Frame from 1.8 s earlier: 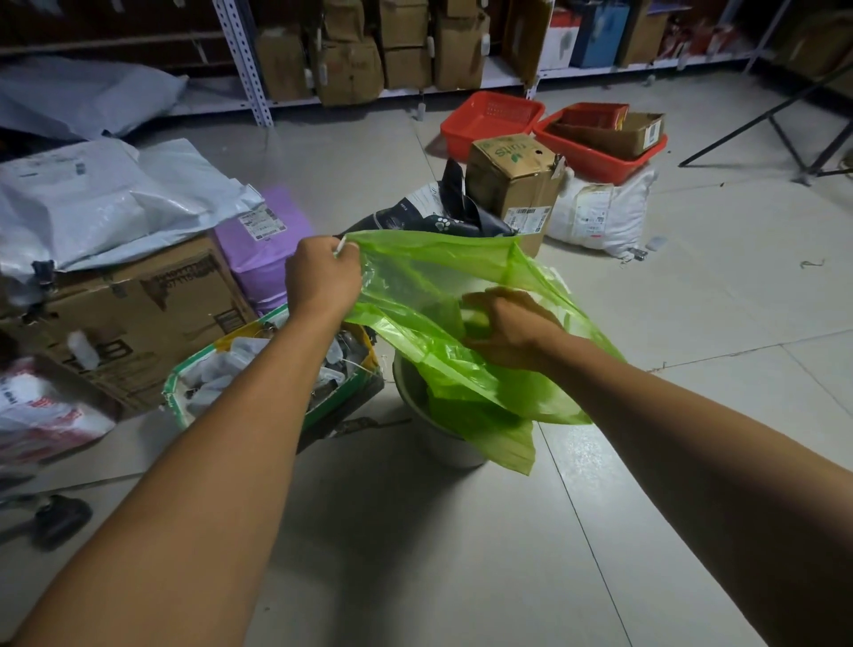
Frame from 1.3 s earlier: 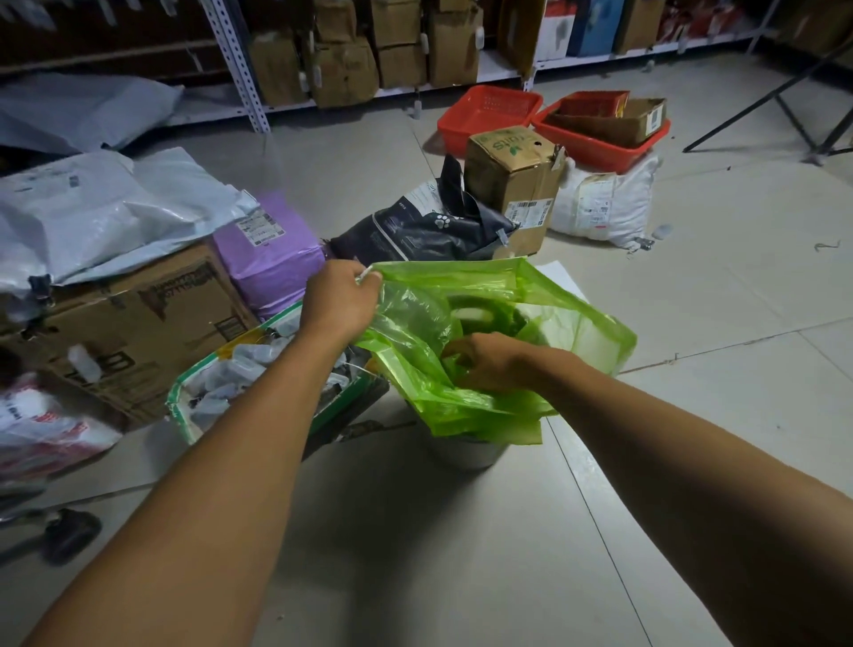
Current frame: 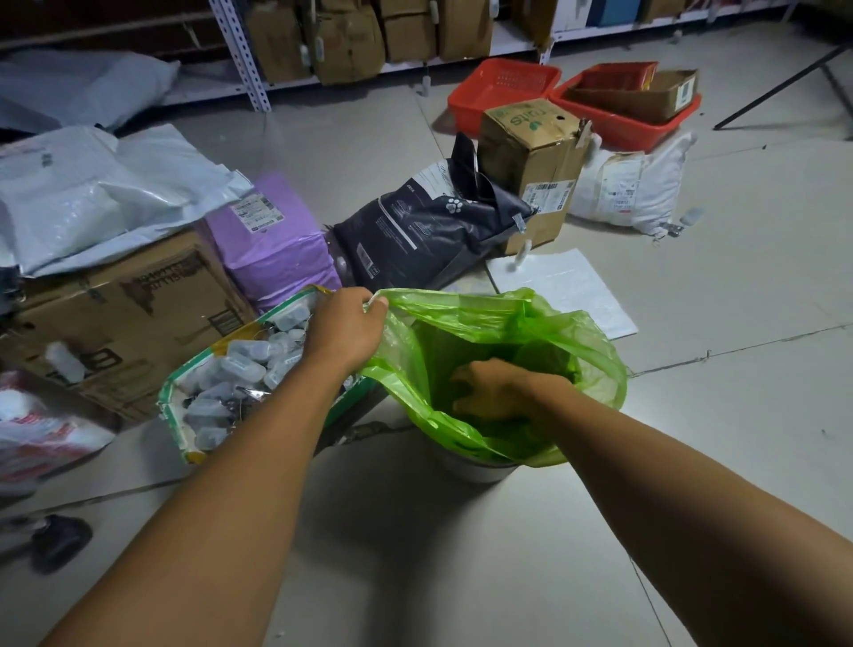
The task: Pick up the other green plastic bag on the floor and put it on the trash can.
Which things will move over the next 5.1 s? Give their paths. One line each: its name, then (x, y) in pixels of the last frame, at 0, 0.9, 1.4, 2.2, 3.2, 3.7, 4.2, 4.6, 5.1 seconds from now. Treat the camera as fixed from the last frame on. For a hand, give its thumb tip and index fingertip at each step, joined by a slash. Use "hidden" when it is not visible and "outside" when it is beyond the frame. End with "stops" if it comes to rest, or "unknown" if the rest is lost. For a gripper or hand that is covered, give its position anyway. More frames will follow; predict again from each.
green plastic bag: (490, 360) (483, 361) (484, 364) (488, 368) (486, 370) (491, 370) (494, 368) (499, 375) (498, 384)
left hand: (384, 295)/(376, 318) (363, 315)/(379, 300) (417, 319)/(399, 302) (418, 335)/(394, 319) (452, 386)/(430, 324) (467, 417)/(448, 341) (463, 410)/(451, 360) (452, 409)/(439, 356) (445, 465)/(445, 354)
right hand: (454, 404)/(449, 381) (543, 325)/(536, 290) (520, 305)/(536, 288) (527, 315)/(541, 291) (524, 365)/(531, 306) (528, 400)/(527, 364) (540, 438)/(531, 432) (554, 470)/(549, 468) (543, 525)/(509, 494)

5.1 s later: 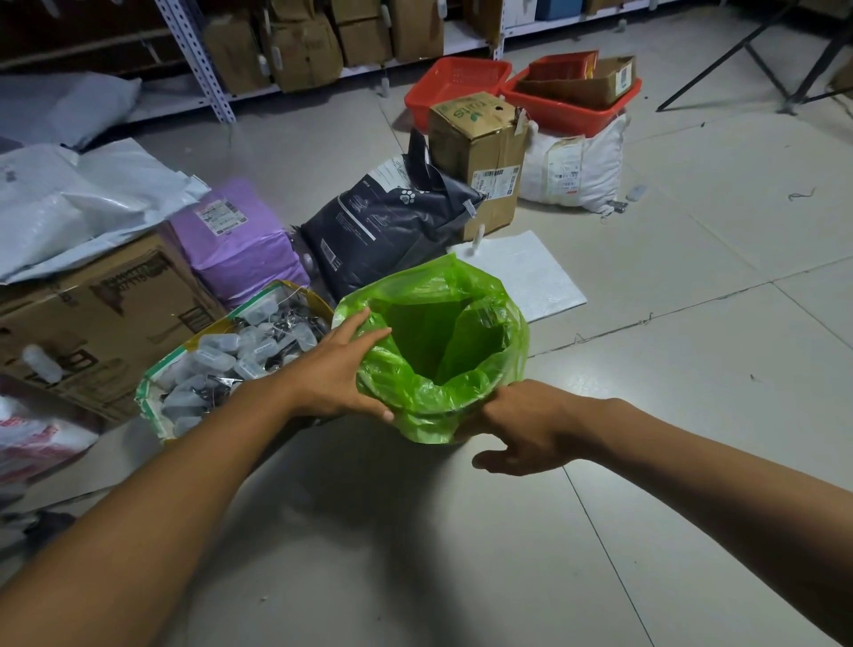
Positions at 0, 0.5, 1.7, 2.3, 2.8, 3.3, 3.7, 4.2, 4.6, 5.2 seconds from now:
green plastic bag: (435, 344) (435, 343) (437, 351) (445, 347) (450, 355) stops
left hand: (392, 420)/(391, 325) (407, 381)/(390, 304) (394, 391)/(368, 300) (404, 379)/(365, 298) (392, 374)/(373, 292) (394, 374)/(372, 291) (386, 377)/(370, 292) (389, 376)/(375, 290) stops
right hand: (474, 459)/(448, 438) (466, 390)/(456, 390) (469, 318)/(473, 279) (415, 383)/(398, 360) (422, 407)/(404, 374) (413, 397)/(421, 393) (438, 423)/(439, 414) (428, 411)/(420, 406) (427, 426)/(426, 427) (442, 404)/(439, 397)

